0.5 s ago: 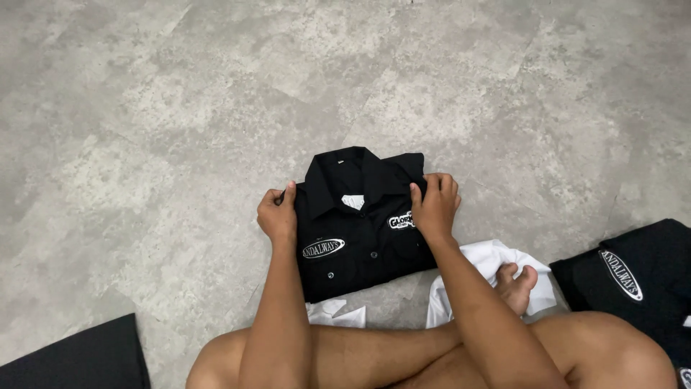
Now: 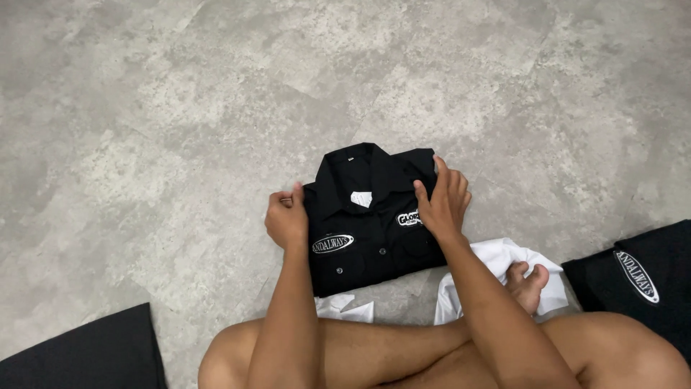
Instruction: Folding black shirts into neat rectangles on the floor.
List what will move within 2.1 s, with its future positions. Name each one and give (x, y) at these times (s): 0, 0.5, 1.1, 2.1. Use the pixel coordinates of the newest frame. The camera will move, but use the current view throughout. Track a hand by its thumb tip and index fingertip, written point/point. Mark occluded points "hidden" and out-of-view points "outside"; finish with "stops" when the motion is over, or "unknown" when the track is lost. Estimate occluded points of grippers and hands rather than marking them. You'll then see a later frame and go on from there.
folded black collared shirt with white logos: (373, 224) (371, 227) (372, 231) outside
left hand: (296, 186)/(291, 197) (292, 204)/(290, 206) (316, 225)/(299, 235) (684, 255)/outside
right hand: (419, 181)/(437, 158) (430, 189)/(430, 169) (421, 214)/(432, 207) outside

